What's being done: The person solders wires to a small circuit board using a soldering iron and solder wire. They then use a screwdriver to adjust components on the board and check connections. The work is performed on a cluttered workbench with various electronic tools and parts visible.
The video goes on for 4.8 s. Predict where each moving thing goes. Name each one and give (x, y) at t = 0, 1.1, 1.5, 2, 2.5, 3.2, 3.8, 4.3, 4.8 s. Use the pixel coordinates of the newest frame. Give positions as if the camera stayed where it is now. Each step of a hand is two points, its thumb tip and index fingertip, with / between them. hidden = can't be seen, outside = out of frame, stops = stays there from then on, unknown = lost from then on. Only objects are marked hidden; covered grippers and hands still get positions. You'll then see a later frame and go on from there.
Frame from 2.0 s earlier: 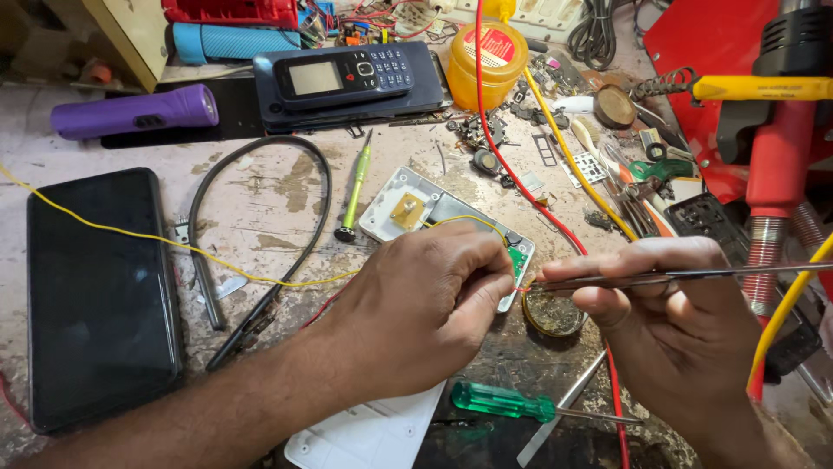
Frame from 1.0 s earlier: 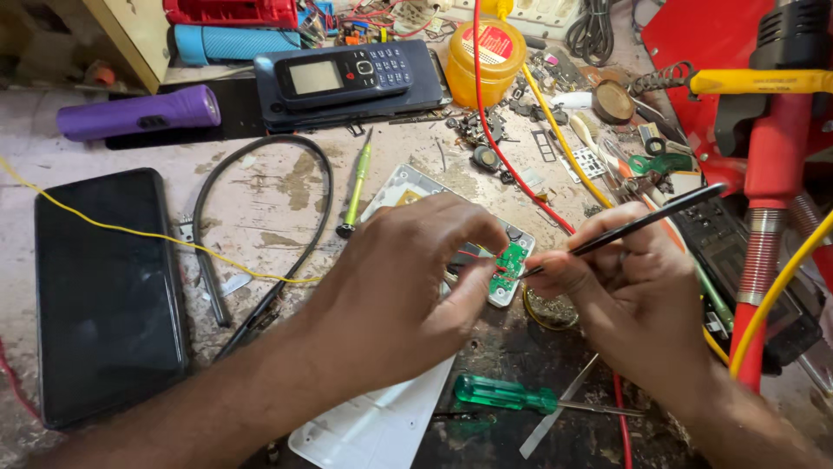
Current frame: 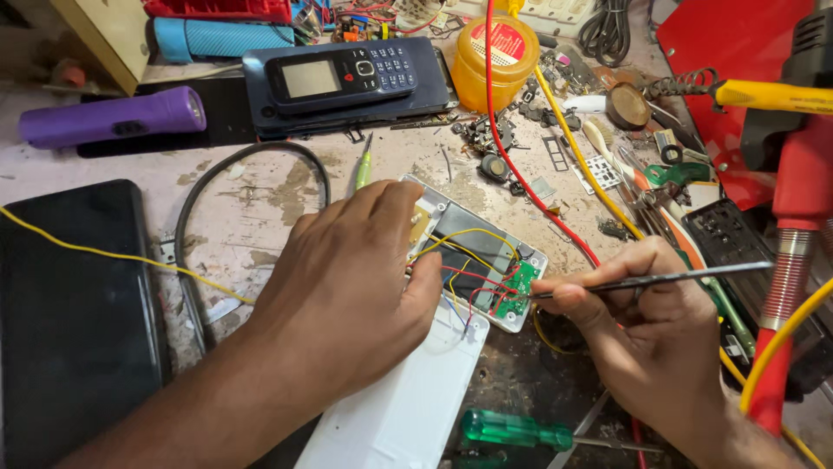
black metal tweezers: (651, 280) (647, 276) (650, 283) (654, 280) (655, 284) (663, 289) (664, 283) (650, 294) (628, 301)
white casing with green circuit board: (466, 253) (475, 228) (477, 230) (478, 237) (478, 233) (486, 227) (487, 223) (479, 225) (465, 223)
left hand: (430, 261)/(407, 208) (425, 232)/(416, 182) (428, 234)/(415, 172) (430, 243)/(413, 181) (432, 242)/(412, 172) (440, 247)/(418, 163) (448, 251)/(446, 187) (439, 256)/(425, 178) (427, 252)/(409, 169)

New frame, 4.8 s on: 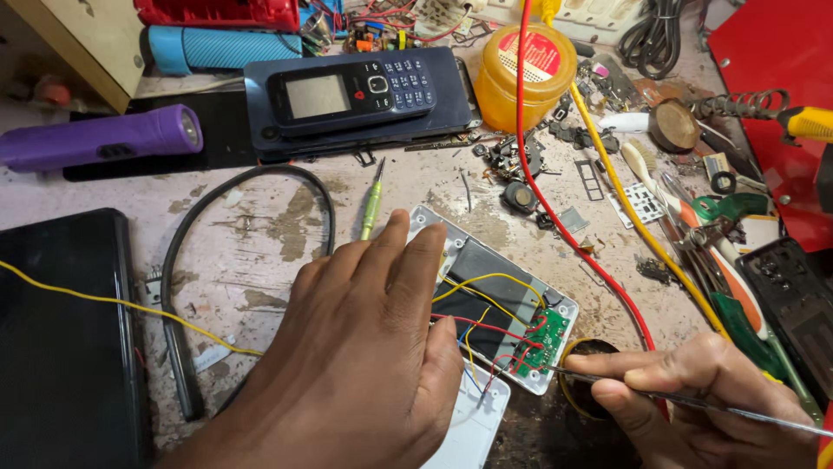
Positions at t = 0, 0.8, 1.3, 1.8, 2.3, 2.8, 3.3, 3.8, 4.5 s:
black metal tweezers: (690, 403) (779, 419) outside outside outside outside outside outside outside
white casing with green circuit board: (488, 300) (595, 400) (554, 373) (601, 389) (578, 394) (586, 410) (585, 407) (556, 393) (556, 375)
left hand: (440, 332)/(422, 225) outside/(645, 361) outside/(647, 400) outside/(692, 444) outside/(673, 442) outside/(697, 464) outside/(711, 433) outside/(677, 440) outside/(663, 401)
right hand: (616, 378)/(646, 379) (651, 423)/(692, 425) outside outside outside outside outside outside outside

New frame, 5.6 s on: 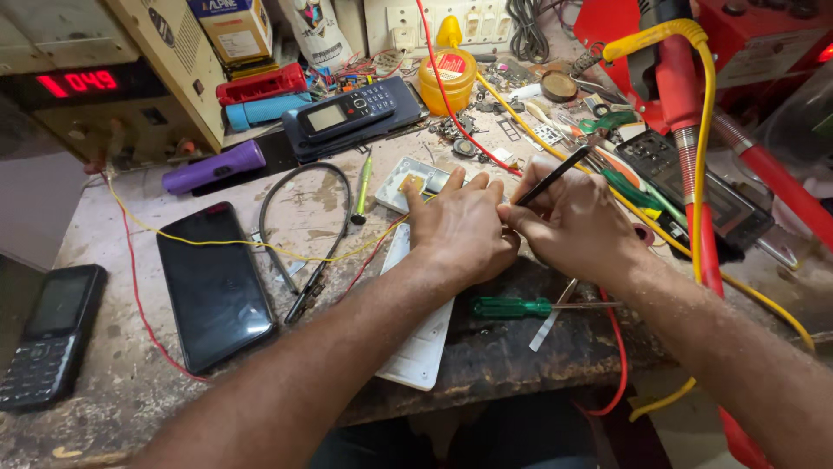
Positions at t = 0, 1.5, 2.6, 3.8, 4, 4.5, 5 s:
black metal tweezers: (549, 179) (538, 185) (533, 203) (523, 198) (525, 198) (527, 198) (524, 206)
white casing with green circuit board: (429, 186) (421, 189) (428, 202) (415, 199) (415, 199) (419, 198) (417, 208)
left hand: (504, 240)/(493, 195) (492, 247)/(479, 208) (379, 196)/(376, 164) (365, 187)/(370, 152) (359, 192)/(360, 151) (362, 190)/(364, 155) (365, 194)/(369, 164)
right hand: (506, 213)/(523, 206) (495, 218)/(511, 216) (483, 220)/(495, 214) (476, 206)/(491, 204) (479, 205)/(492, 207) (478, 205)/(492, 206) (475, 214)/(494, 214)

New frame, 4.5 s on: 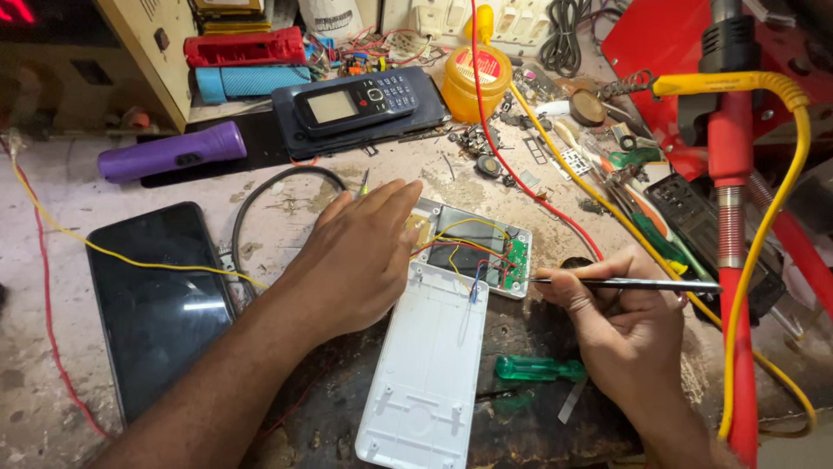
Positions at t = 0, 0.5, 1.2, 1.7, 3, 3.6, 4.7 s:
black metal tweezers: (629, 283) (629, 296) (673, 343) (682, 352) (682, 345) (631, 345) (691, 315)
white plastic cover with folding panel: (427, 367) (427, 367) (434, 381) (447, 408) outside (434, 426) (419, 362)
white casing with green circuit board: (466, 245) (464, 266) (519, 354) stops
left hand: (408, 238)/(410, 186) (416, 247)/(418, 201) outside outside outside outside outside
right hand: (558, 278)/(575, 280) (557, 290)/(581, 294) (600, 341)/(623, 349) (613, 349)/(639, 357) (601, 336)/(628, 343) (555, 342)/(572, 344) (619, 309)/(640, 315)

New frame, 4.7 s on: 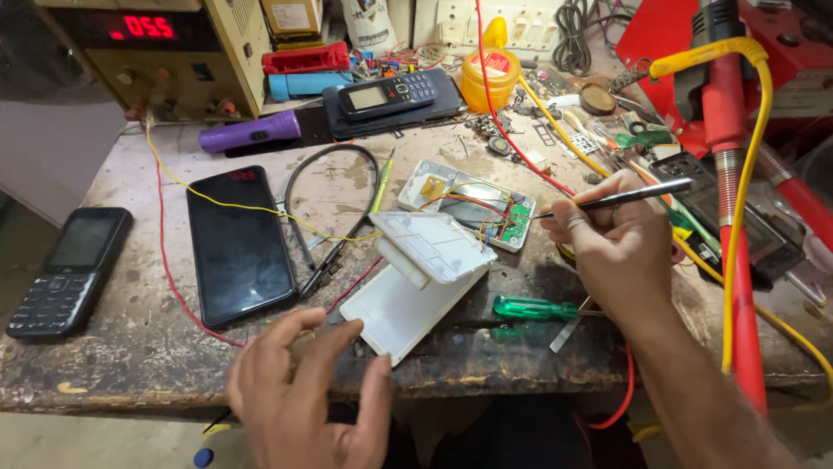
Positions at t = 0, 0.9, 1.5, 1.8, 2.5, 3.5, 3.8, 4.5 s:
black metal tweezers: (617, 198) (589, 202) (597, 201) (598, 202) (594, 197) (597, 194) (594, 199) (608, 197)
thin yellow lead wire: (254, 207) (254, 207) (254, 207) (254, 207) (241, 199) (225, 200) stops
left hand: (382, 364)/(351, 322) (336, 377)/(326, 348) (427, 117)/(429, 104) (484, 183)/(489, 178) (486, 199)/(476, 195) (484, 213)/(477, 207) (484, 211)/(479, 205) (487, 209)/(484, 208)
right hand: (563, 199)/(579, 203) (539, 204)/(555, 208) (546, 204)/(562, 208) (547, 204)/(565, 206) (547, 198)/(563, 200) (538, 206)/(551, 212) (541, 206)/(549, 207) (545, 208)/(552, 215)

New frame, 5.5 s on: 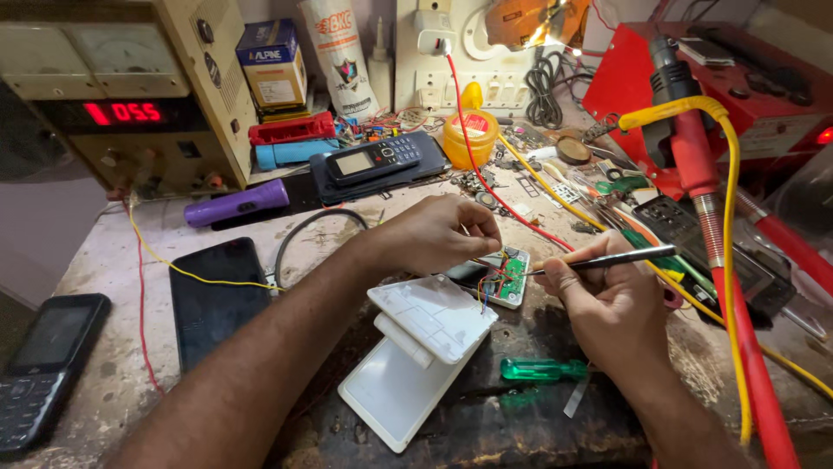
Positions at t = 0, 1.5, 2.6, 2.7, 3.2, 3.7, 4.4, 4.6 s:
left hand: (495, 250)/(492, 249) (162, 115)/(170, 124) (72, 146)/(69, 170) stops
right hand: (553, 261)/(569, 264) (541, 277)/(559, 283) (550, 274)/(561, 276) stops

